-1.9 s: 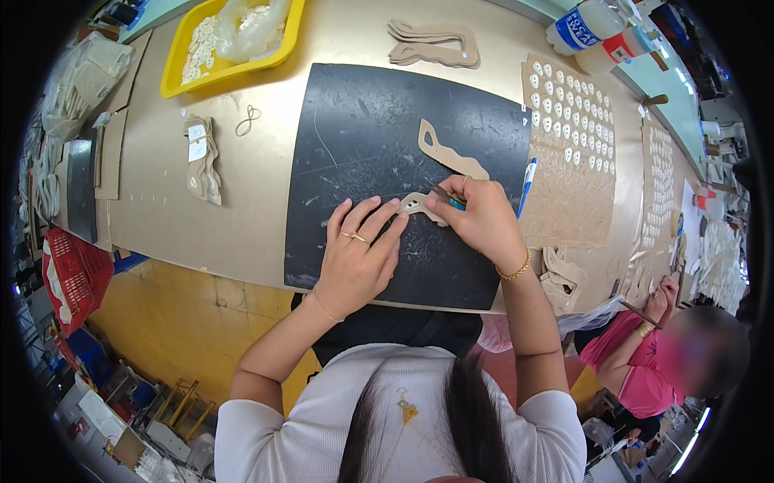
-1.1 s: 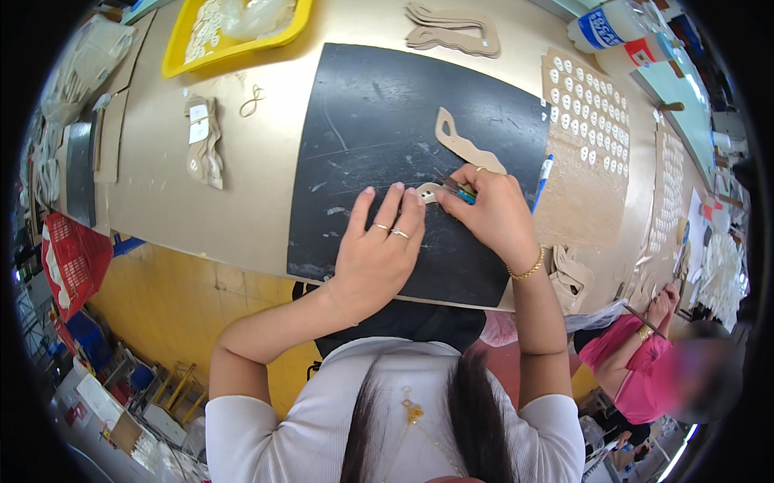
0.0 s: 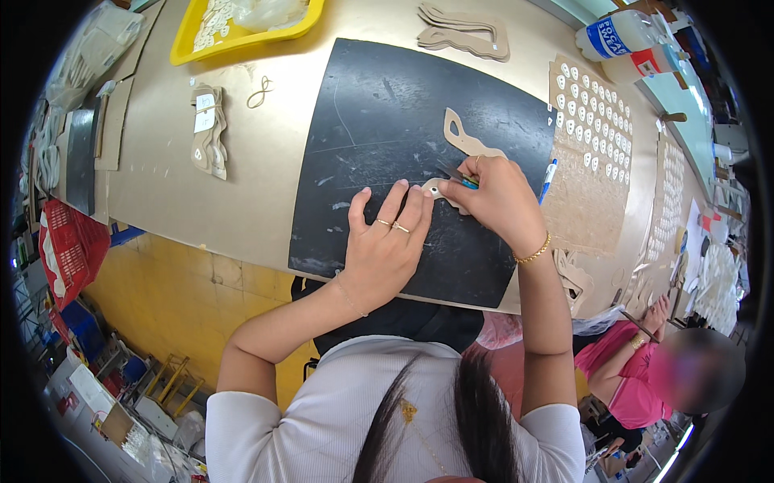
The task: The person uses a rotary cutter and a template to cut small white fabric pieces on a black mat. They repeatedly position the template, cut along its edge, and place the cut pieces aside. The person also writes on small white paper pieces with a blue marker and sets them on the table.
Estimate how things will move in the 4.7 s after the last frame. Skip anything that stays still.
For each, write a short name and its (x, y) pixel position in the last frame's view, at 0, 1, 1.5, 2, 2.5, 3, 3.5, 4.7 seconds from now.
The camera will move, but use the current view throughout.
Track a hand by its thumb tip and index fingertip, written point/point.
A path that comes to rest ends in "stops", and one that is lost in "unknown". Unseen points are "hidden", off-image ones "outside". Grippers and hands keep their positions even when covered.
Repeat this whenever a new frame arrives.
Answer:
small snips with teal handle: (463, 180) (454, 175) (515, 174) (516, 178) (522, 226) (560, 272) (603, 305) (585, 159)
wavy beige fabric strip: (489, 157) (491, 156) (492, 162) (491, 175) (504, 229) (542, 268) (576, 288) (570, 282)
small white two-hole piece: (433, 190) (427, 191) (430, 186) (434, 220) (436, 251) (514, 260) hidden hidden
left hand: (413, 229)/(423, 196) (408, 235)/(423, 201) (411, 217)/(432, 184) (412, 213)/(436, 189) (411, 225)/(430, 193) (383, 184)/(400, 156) (380, 183)/(402, 159) (502, 275)/(519, 259)
right hand: (442, 186)/(464, 187) (430, 185)/(463, 177) (489, 165)/(502, 144) (482, 178)/(500, 168) (493, 219)/(500, 213) (543, 273)/(556, 256) (588, 298)/(590, 295) (591, 164)/(595, 162)

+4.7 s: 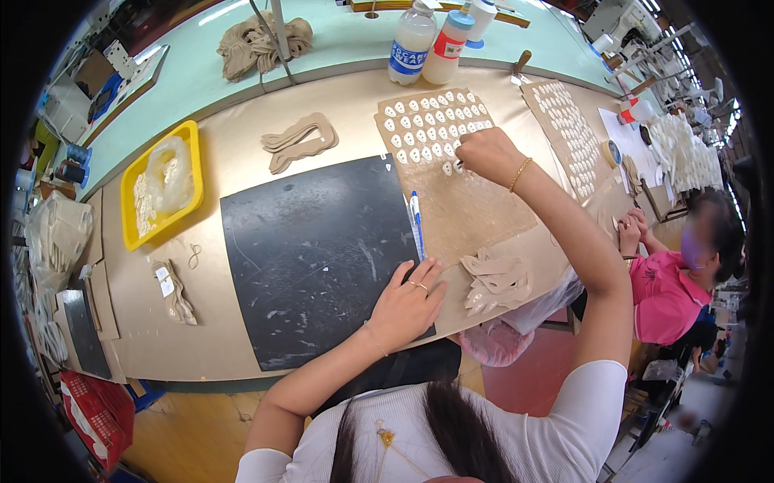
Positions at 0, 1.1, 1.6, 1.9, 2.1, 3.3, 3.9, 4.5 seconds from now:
small snips with teal handle: (461, 164) (349, 299) (432, 216) (467, 165) (461, 165) (464, 161) (469, 163) (370, 271)
small white two-hole piece: (458, 167) (341, 297) stops
small white two-hole piece: (447, 168) (447, 168) (447, 168) (447, 168) (449, 167) (450, 165) (457, 162) (346, 272)
left hand: (437, 304)/(443, 283) (334, 302)/(310, 274) (334, 304)/(312, 272) (326, 299)/(306, 275) (323, 289)/(304, 267) (460, 305)/(464, 283) (461, 304)/(460, 283) (386, 322)/(382, 303)
right hand: (467, 164)/(470, 159) (352, 303)/(366, 301) (411, 221)/(421, 206) (467, 172)/(468, 162) (468, 167)/(468, 162) (465, 170)/(468, 162) (468, 168)/(472, 167) (364, 276)/(371, 266)

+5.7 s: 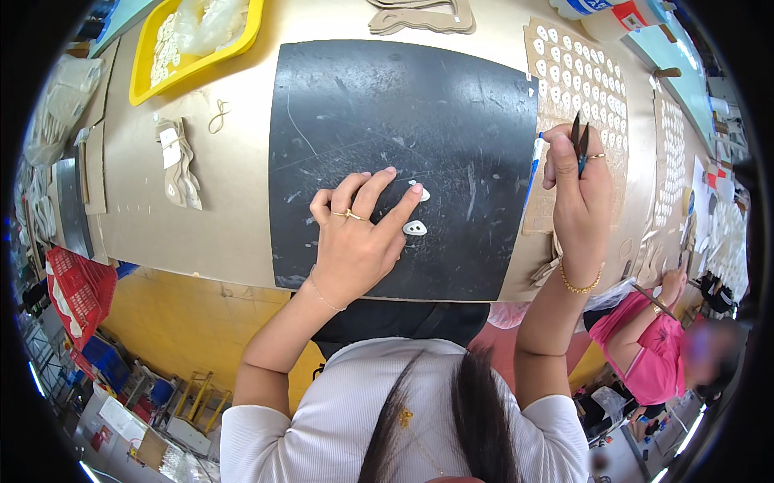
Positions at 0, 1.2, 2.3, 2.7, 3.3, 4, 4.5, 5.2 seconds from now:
small snips with teal handle: (579, 142) (470, 197) (454, 166) (492, 115) (432, 19) (477, 197) (465, 194) (463, 196)
wavy beige fabric strip: (461, 12) (461, 12) (461, 12) (461, 12) (440, 9) (491, 179) (496, 182) (497, 185)
left hand: (383, 224)/(418, 195) (400, 229)/(408, 213) (407, 222)/(409, 210) (396, 218)/(400, 203) (407, 222)/(398, 217) (385, 222)/(388, 208) (386, 226)/(392, 208) (387, 233)/(405, 201)
right hand: (556, 132)/(546, 137) (453, 195)/(456, 185) (438, 177)/(442, 153) (454, 113)/(459, 99) (432, 20)/(425, 5) (438, 197)/(446, 195) (433, 192)/(445, 189) (433, 192)/(446, 187)

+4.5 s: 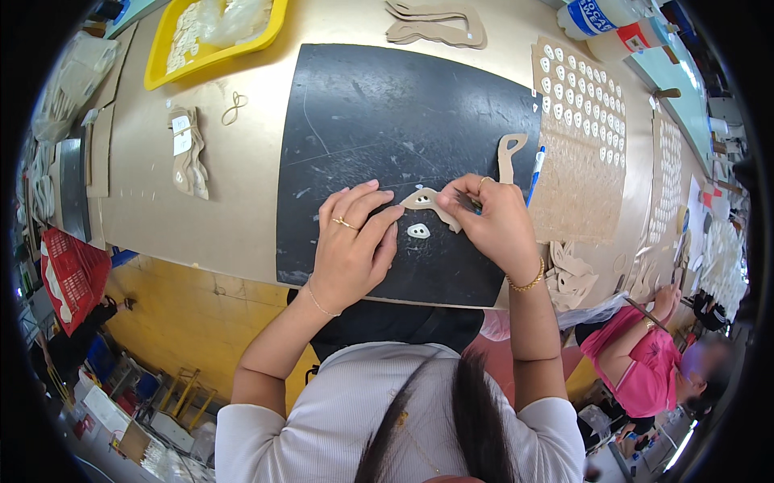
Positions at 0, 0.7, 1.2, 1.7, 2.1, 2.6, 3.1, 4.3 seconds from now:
small snips with teal handle: (468, 202) (465, 204) (463, 201) (463, 196) (461, 194) (460, 193) (456, 187) (507, 213)
left hand: (389, 229)/(397, 210) (390, 235)/(410, 205) (397, 236)/(412, 207) (392, 239)/(415, 207) (391, 241)/(416, 202) (390, 239)/(414, 202) (394, 233)/(415, 198) (405, 224)/(418, 190)
right hand: (437, 197)/(449, 196) (437, 198)/(450, 194) (436, 202)/(453, 196) (436, 196)/(453, 192) (435, 194)/(454, 190) (433, 193)/(455, 193) (424, 187)/(454, 190) (477, 200)/(487, 193)

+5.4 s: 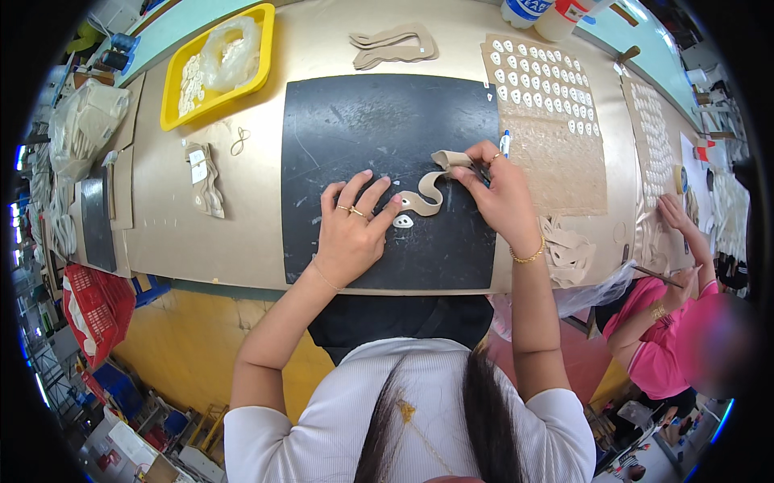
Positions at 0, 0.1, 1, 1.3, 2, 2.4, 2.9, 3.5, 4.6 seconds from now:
small snips with teal handle: (480, 174) (478, 172) (472, 177) (466, 183) (496, 172) (504, 161) (596, 234) (606, 253) (419, 47)
wavy beige fabric strip: (450, 171) (449, 173) (444, 182) (442, 189) (463, 168) (474, 156) (596, 231) (588, 260) (534, 254)
small white two-hole piece: (404, 202) (405, 201) (404, 199) (404, 198) (407, 195) (420, 176) hidden hidden hidden
left hand: (377, 217)/(396, 201) (375, 217)/(397, 201) (379, 215)/(392, 202) (380, 213)/(396, 197) (386, 212)/(410, 193) (389, 197)/(420, 172) (369, 191)/(389, 153) (364, 187)/(384, 150) (379, 183)/(391, 148)
right hand: (453, 171)/(463, 162) (450, 166)/(460, 158) (441, 180)/(458, 172) (440, 192)/(447, 170) (468, 167)/(473, 156) (476, 154)/(480, 146) (571, 224)/(584, 201) (578, 254)/(585, 231) (414, 55)/(417, 51)

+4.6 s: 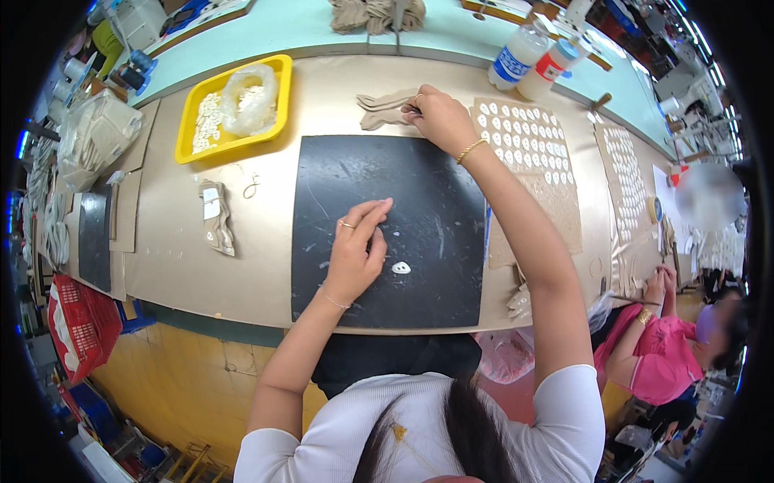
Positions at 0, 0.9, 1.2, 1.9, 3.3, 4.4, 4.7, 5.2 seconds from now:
small snips with teal handle: (414, 110) (429, 116) (478, 200) (435, 268) stops
wavy beige fabric strip: (417, 105) (418, 107) (464, 172) (466, 255) stops
left hand: (377, 234)/(390, 203) (380, 235)/(390, 203) (380, 239)/(391, 206) (374, 300)/(388, 276) (386, 302)/(392, 280) (386, 303)/(400, 268) (388, 305)/(402, 270) (392, 301)/(400, 276)
right hand: (409, 117)/(412, 114) (416, 123)/(416, 116) (459, 200)/(459, 194) (415, 267)/(421, 264) (409, 268)/(419, 264) (416, 275)/(432, 268) stops

